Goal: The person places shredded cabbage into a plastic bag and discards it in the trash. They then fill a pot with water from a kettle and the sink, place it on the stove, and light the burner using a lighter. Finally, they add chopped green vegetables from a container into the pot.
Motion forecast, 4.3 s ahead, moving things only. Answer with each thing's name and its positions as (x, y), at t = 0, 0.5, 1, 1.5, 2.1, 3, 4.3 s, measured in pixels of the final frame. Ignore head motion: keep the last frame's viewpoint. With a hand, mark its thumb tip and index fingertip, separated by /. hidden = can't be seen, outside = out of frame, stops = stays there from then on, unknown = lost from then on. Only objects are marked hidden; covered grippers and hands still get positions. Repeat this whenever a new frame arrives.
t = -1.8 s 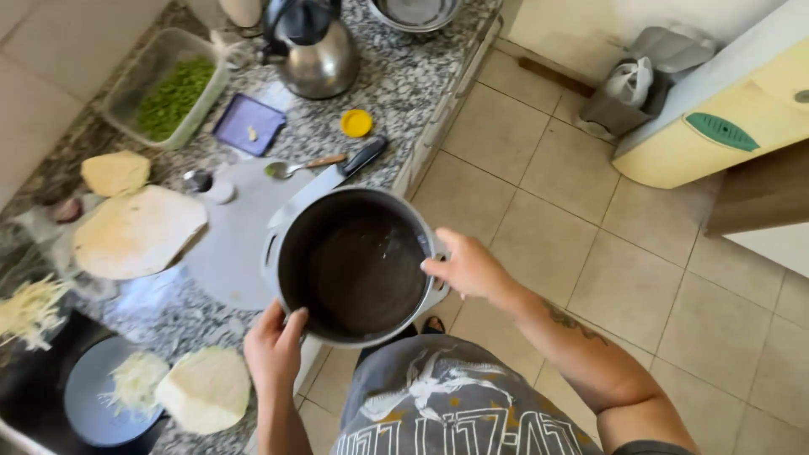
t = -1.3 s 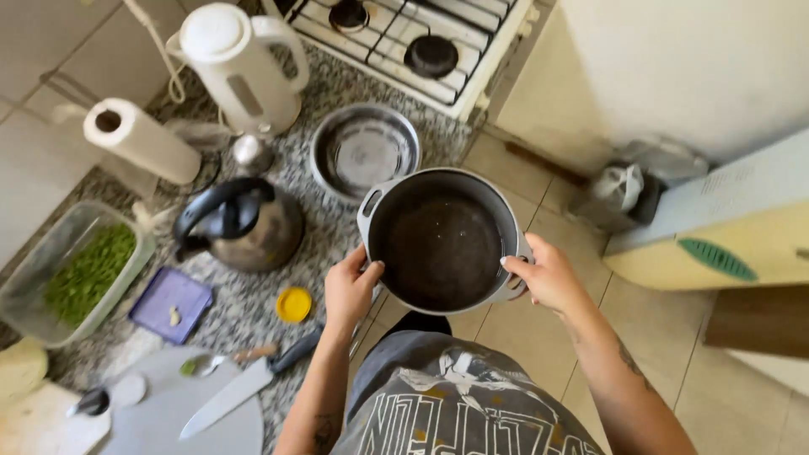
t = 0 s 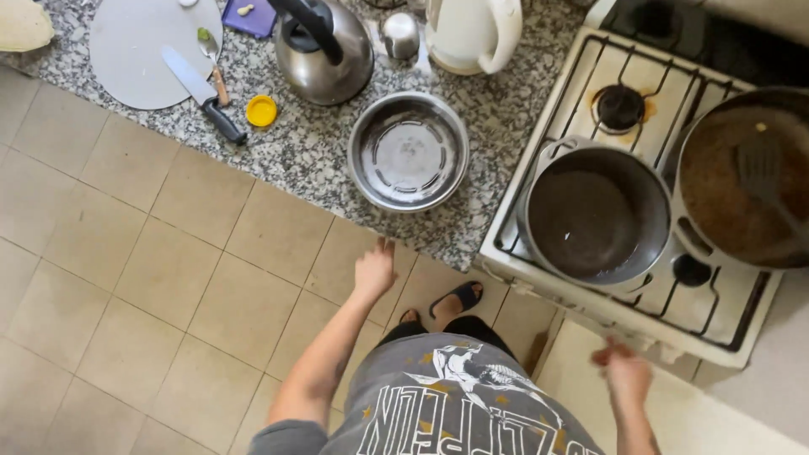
white kitchen drawer: hidden (363, 255) (335, 294) stops
black ladle with teal handle: hidden hidden (354, 278) (367, 284) (370, 283) (377, 282) (435, 306)
left hand: (390, 271)/(391, 254) (369, 306)/(374, 283) (337, 368)/(343, 348) (330, 382)/(335, 357) (341, 376)/(336, 352) (331, 388)/(333, 377) (327, 312)/(343, 302)
right hand: (604, 336)/(591, 354) (480, 337)/(477, 326) (370, 322)/(347, 301) (393, 320)/(384, 309) (436, 330)/(435, 318) (375, 308)/(386, 282) (441, 325)/(440, 302)

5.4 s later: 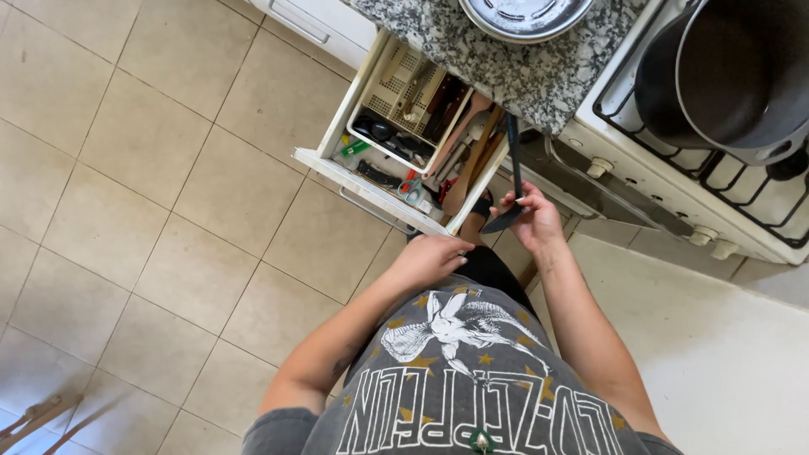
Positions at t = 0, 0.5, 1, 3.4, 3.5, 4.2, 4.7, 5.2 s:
white kitchen drawer: (407, 142) (407, 142) (408, 161) hidden hidden hidden hidden hidden
black ladle with teal handle: (516, 174) (461, 160) (445, 166) hidden hidden hidden hidden hidden
left hand: (462, 259)/(469, 245) (404, 274)/(406, 255) (406, 303)/(394, 305) outside outside outside outside outside
right hand: (519, 203)/(515, 180) (447, 188)/(466, 168) (398, 231)/(383, 230) unknown

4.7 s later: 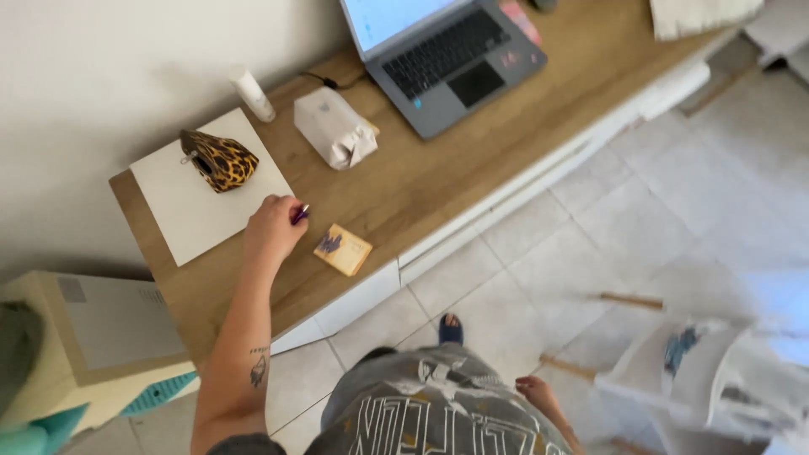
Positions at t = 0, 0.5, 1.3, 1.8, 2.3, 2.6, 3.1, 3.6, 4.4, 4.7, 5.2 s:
purple lighter: (300, 215) (204, 394) outside outside outside outside outside outside outside outside outside
left hand: (300, 220)/(297, 206) (218, 402)/(202, 387) outside outside outside outside outside outside outside outside outside
right hand: (513, 381)/(513, 377) (403, 353)/(396, 339) outside outside outside outside outside outside outside outside outside

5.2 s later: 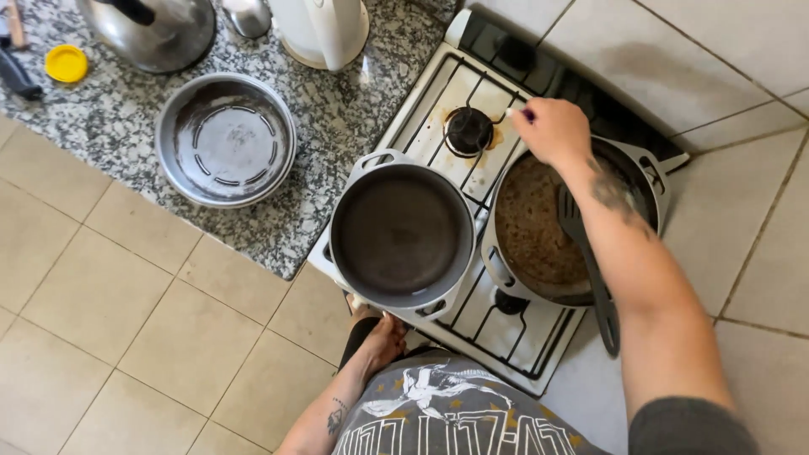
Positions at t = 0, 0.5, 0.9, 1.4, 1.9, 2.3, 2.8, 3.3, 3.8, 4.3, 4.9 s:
purple lighter: (527, 115) (536, 146) (544, 173) (554, 210) (574, 254) (592, 256) (602, 258) (597, 251) (593, 250) (604, 257) (577, 282)
left hand: (391, 309)/(399, 317) (397, 312)/(404, 326) (396, 317)/(397, 335) (394, 322)/(403, 315) (389, 310)/(407, 328) (387, 307)/(408, 324) (385, 308)/(394, 338) (382, 306)/(390, 332) stops
right hand: (511, 112)/(529, 129) (479, 101)/(503, 120) (501, 54)/(528, 89) (570, 209)/(544, 222) (591, 256)/(553, 259) (608, 259)/(574, 257) (623, 257)/(578, 256) (620, 252)/(575, 251) (613, 252)/(572, 252) (622, 259)/(578, 256) (599, 286)/(557, 276)

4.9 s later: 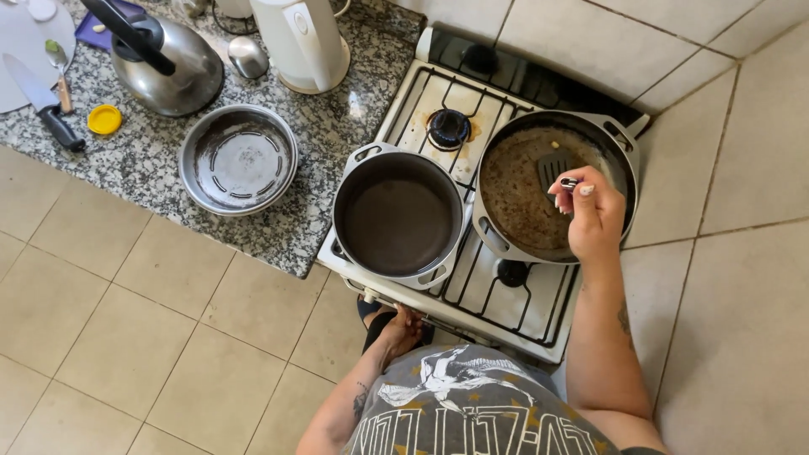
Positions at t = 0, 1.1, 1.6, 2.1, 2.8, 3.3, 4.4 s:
purple lighter: (569, 186) (575, 208) (575, 208) (574, 208) (573, 209) (573, 207) (527, 227)
right hand: (587, 178)/(552, 191) (594, 205)/(557, 215) (593, 203)/(558, 214) (591, 203)/(556, 214) (590, 202)/(555, 214) (589, 202)/(554, 214) (500, 241)/(512, 239)

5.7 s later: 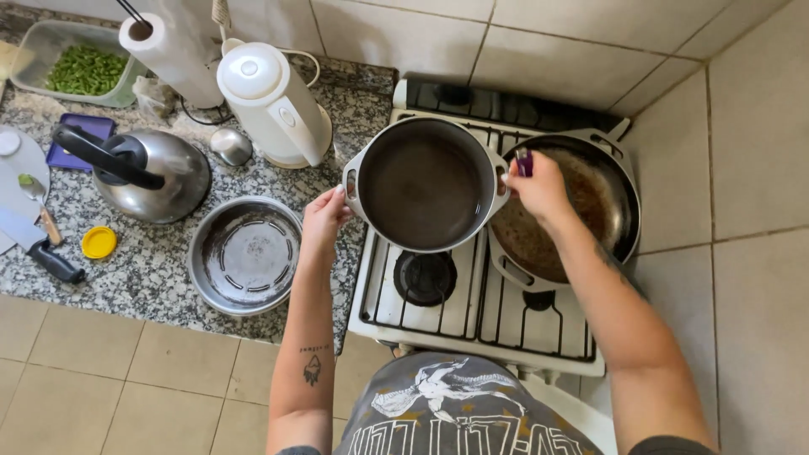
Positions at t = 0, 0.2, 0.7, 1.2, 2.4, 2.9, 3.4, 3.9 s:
dark pot with two grey handles: (425, 185) (431, 157) (445, 138) (444, 140) (435, 149) (435, 149) hidden hidden
purple lighter: (523, 163) (515, 114) (501, 81) (493, 81) outside outside outside outside
clear container of chopped greens: (78, 63) (78, 63) (78, 63) (78, 63) (78, 63) (78, 63) (89, 55) (26, 10)
left hand: (344, 187)/(351, 187) (353, 178)/(361, 178) (386, 168)/(392, 174) (396, 194)/(394, 191) outside outside outside outside
right hand: (504, 179)/(510, 172) (505, 137)/(504, 129) (501, 102)/(494, 96) (492, 85)/(497, 86) outside (18, 181)/(19, 182) (141, 69)/(157, 81) (103, 5)/(135, 39)

